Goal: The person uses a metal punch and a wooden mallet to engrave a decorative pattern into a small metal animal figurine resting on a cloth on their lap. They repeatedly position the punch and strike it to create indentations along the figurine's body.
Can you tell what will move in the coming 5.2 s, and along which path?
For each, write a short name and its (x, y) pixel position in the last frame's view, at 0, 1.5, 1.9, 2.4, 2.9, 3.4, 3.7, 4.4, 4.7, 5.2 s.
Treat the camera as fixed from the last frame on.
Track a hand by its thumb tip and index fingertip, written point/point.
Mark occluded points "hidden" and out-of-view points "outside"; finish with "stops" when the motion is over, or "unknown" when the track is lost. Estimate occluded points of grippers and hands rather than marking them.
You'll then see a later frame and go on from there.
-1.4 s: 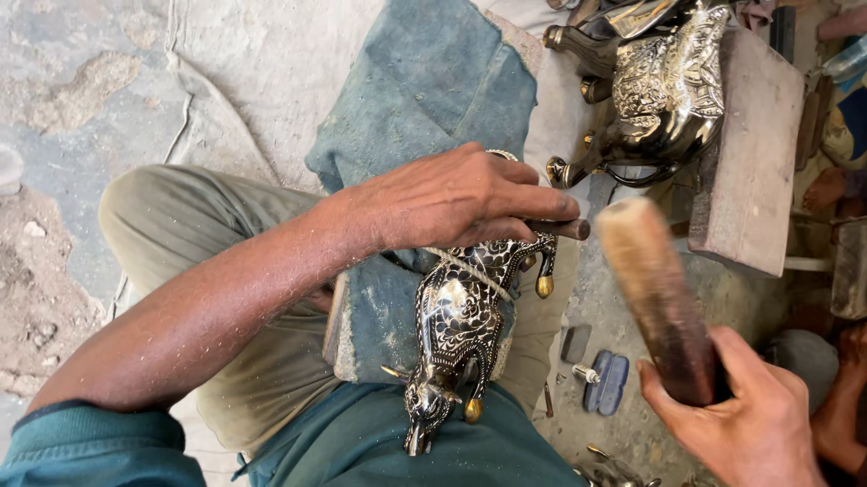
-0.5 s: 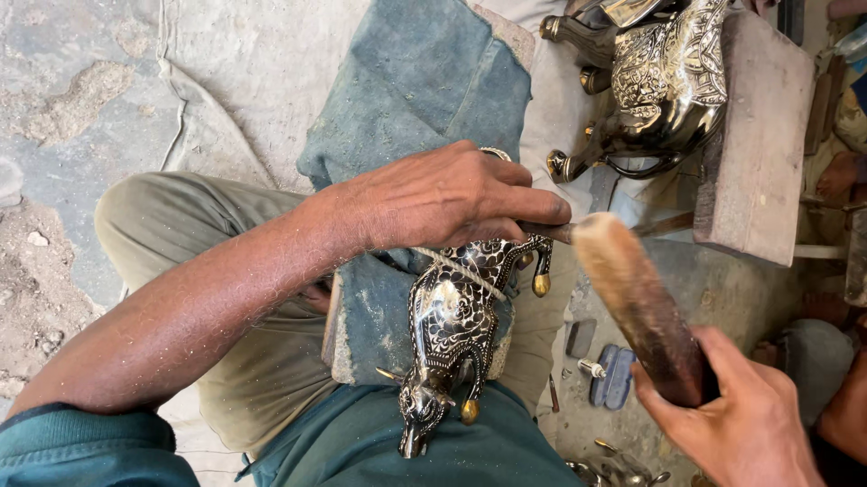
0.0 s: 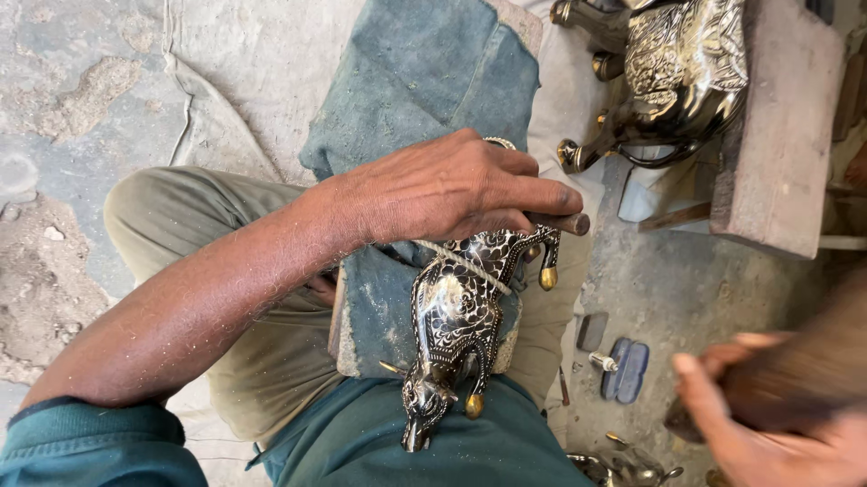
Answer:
metal punch: (550, 221) (442, 147) (525, 177) (546, 207) (538, 219) (535, 205) (541, 194) (375, 174) (403, 175) (452, 168)
wooden mallet stick: (793, 379) (564, 313) (688, 295) (708, 267) (706, 321) (727, 287) (725, 213) (640, 370) (628, 369) (604, 362)
left hand: (530, 239)/(573, 207) (457, 179)/(453, 125) (516, 203)/(547, 148) (526, 232)/(590, 188) (519, 238)/(575, 204) (527, 227)/(567, 190) (533, 219)/(572, 177) (392, 199)/(376, 164) (418, 205)/(405, 178) (464, 195)/(445, 172)
right hand: (677, 370)/(707, 364) (546, 327)/(549, 303) (619, 331)/(642, 295) (648, 307)/(671, 295) (642, 307)/(663, 295) (678, 277)/(701, 266) (681, 277)/(702, 255) (513, 341)/(552, 332) (489, 338)/(524, 332) (472, 344)/(504, 325)

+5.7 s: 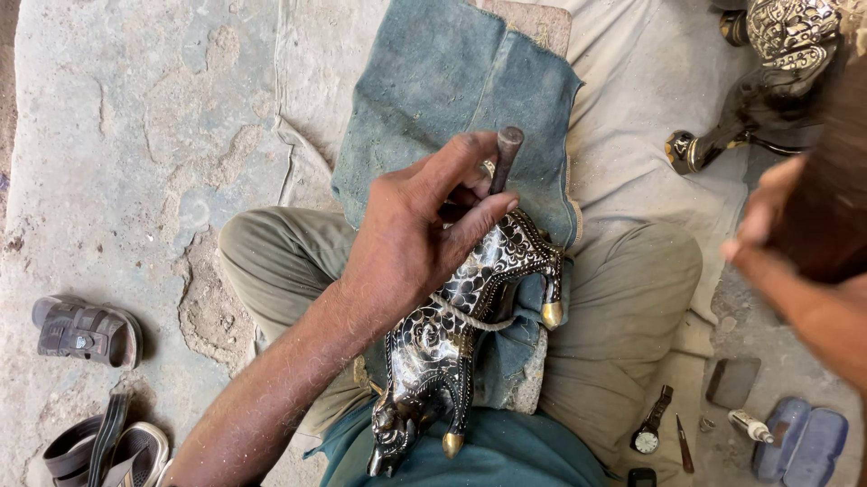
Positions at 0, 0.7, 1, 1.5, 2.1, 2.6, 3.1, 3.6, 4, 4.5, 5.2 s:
metal punch: (500, 174) (507, 180) (494, 175) (515, 180) (538, 167) (564, 227) (569, 233) (568, 226) (567, 216) (572, 214) (574, 212)
wooden mallet stick: (829, 189) (647, 138) (864, 84) (659, 103) (778, 172) (748, 301) (711, 281) (758, 287) (706, 253) (698, 260) (786, 262)
left hand: (510, 207)/(500, 147) (514, 215)/(502, 163) (515, 206)/(483, 172) (526, 217)/(510, 159) (538, 198)/(540, 153) (553, 253)/(600, 207) (554, 263)/(615, 218) (552, 254)/(610, 212) (569, 239)/(610, 202) (548, 238)/(608, 190) (563, 240)/(611, 193)
right hand: (726, 241)/(748, 228) (793, 202)/(750, 138) (784, 150)/(788, 109) (769, 156)/(773, 120) (679, 272)/(708, 239) (630, 342)/(659, 326) (658, 342)/(680, 316) (661, 321)/(689, 294) (668, 320)/(688, 296) (677, 315)/(695, 286) (693, 310)/(721, 285)

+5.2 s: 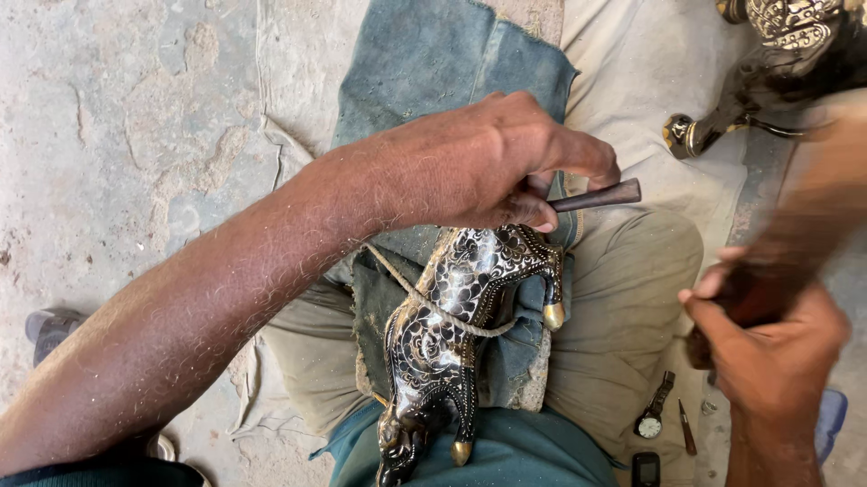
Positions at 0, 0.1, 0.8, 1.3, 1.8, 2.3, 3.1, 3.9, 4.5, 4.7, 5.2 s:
metal punch: (572, 203) (573, 202) (572, 202) (590, 207) (563, 226) (563, 227) (563, 217) (564, 212) (573, 211) stops
wooden mallet stick: (786, 243) (782, 290) (804, 228) (765, 315) (749, 274) (739, 280) (674, 256) (686, 246) (759, 288) (766, 267) (759, 252)
left hand: (562, 232)/(609, 183) (553, 231)/(608, 177) (553, 231)/(607, 180) (572, 232)/(619, 180) (546, 250)/(600, 210) (546, 261)/(593, 224) (552, 246)/(597, 203) (546, 236)/(603, 181) (558, 241)/(611, 190) (556, 240)/(610, 193) (552, 240)/(602, 198)
right hand: (693, 295)/(721, 269) (704, 295)/(734, 269) (718, 294)/(755, 262) (678, 313)/(719, 302) (654, 319)/(677, 299) (645, 318)/(663, 290) (641, 316)/(661, 292) (652, 308)/(674, 280) (670, 307)/(695, 280) (663, 306)/(683, 278) (669, 309)/(692, 288)

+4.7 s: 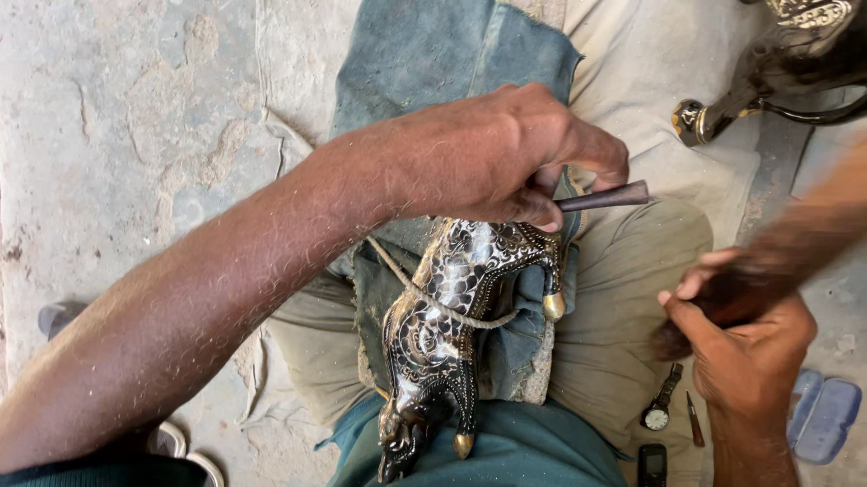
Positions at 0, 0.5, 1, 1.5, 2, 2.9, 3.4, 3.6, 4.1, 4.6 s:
metal punch: (577, 203) (580, 203) (583, 170) (574, 180) (587, 215) (572, 205) (581, 197) stops
wooden mallet stick: (779, 257) (772, 242) (749, 323) (830, 296) (765, 282) (780, 289) outside (740, 286) (733, 283) (746, 280)
left hand: (561, 231)/(616, 182) (557, 231)/(608, 188) (571, 199)/(615, 148) (554, 215)/(594, 160) (557, 238)/(631, 191) (556, 233)/(600, 185) (568, 231)/(623, 173) (573, 230)/(622, 174) (563, 227)/(615, 176) (566, 228)/(617, 177)
right hand: (672, 298)/(693, 270) (678, 301)/(702, 279) (680, 312)/(722, 285) (707, 354)/(751, 314) (690, 350)/(718, 336) (721, 374)/(761, 343) (715, 361)/(752, 336) (710, 376)/(746, 342) (703, 365)/(742, 338) (713, 353)/(746, 336)

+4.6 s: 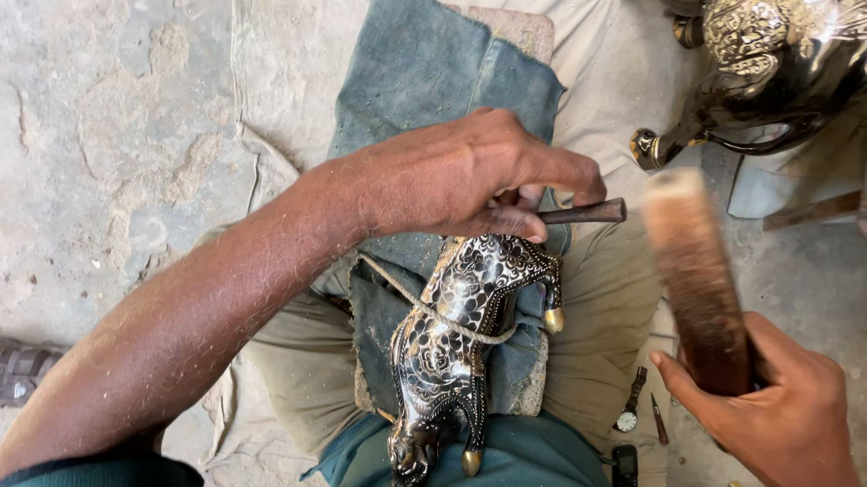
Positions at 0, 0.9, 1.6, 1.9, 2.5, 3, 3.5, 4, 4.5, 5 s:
metal punch: (561, 216) (555, 209) (544, 210) (547, 210) (551, 218) (551, 221) (551, 224) (543, 215) (544, 239) (547, 206)
wooden mallet stick: (698, 287) (699, 268) (659, 237) (677, 218) (657, 252) (722, 249) (693, 244) (714, 292) (686, 321) (687, 320)
left hand: (550, 243)/(595, 197) (542, 233)/(581, 178) (531, 243)/(555, 189) (538, 241)/(568, 188) (547, 243)/(588, 187) (541, 246)/(592, 198) (538, 248)/(592, 201) (525, 244)/(566, 190) (528, 262)/(569, 231) (534, 238)/(569, 199)
right hand: (674, 354)/(701, 338) (627, 340)/(646, 311) (668, 297)/(684, 271) (667, 303)/(680, 275) (658, 302)/(669, 277) (651, 308)/(664, 280) (646, 310)/(661, 287) (647, 304)/(666, 281) (603, 319)/(626, 306) (617, 327)/(661, 314)

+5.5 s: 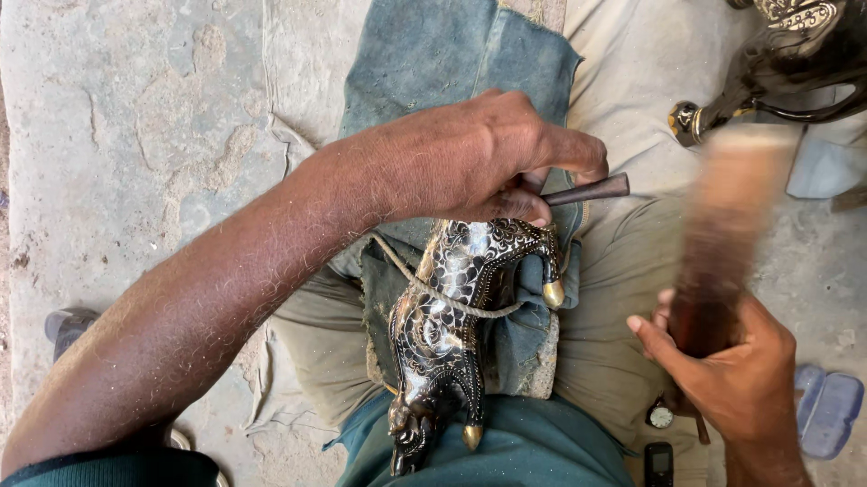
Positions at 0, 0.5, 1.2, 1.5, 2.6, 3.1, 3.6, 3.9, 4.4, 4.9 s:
metal punch: (564, 196) (576, 220) (582, 173) (567, 172) (579, 211) (579, 206) (448, 178) (531, 185) (533, 172) (537, 180)
wooden mallet stick: (721, 250) (761, 287) (766, 355) (786, 334) (806, 400) (725, 288) (695, 296) (819, 298) (814, 92) (704, 102)
left hand: (550, 228)/(602, 174) (555, 242)/(617, 203) (576, 208)/(611, 163) (538, 203)/(575, 147) (569, 236)/(635, 195) (596, 171)/(642, 170) (453, 211)/(443, 195) (532, 219)/(538, 154) (539, 213)/(540, 136) (542, 216)/(539, 146)
right hand: (651, 323)/(676, 302) (656, 327)/(681, 327) (690, 327)/(720, 323) (702, 335)/(746, 294) (734, 350)/(776, 355) (647, 330)/(673, 322) (656, 314)/(666, 291) (729, 320)/(778, 289) outside (803, 176)/(790, 159)

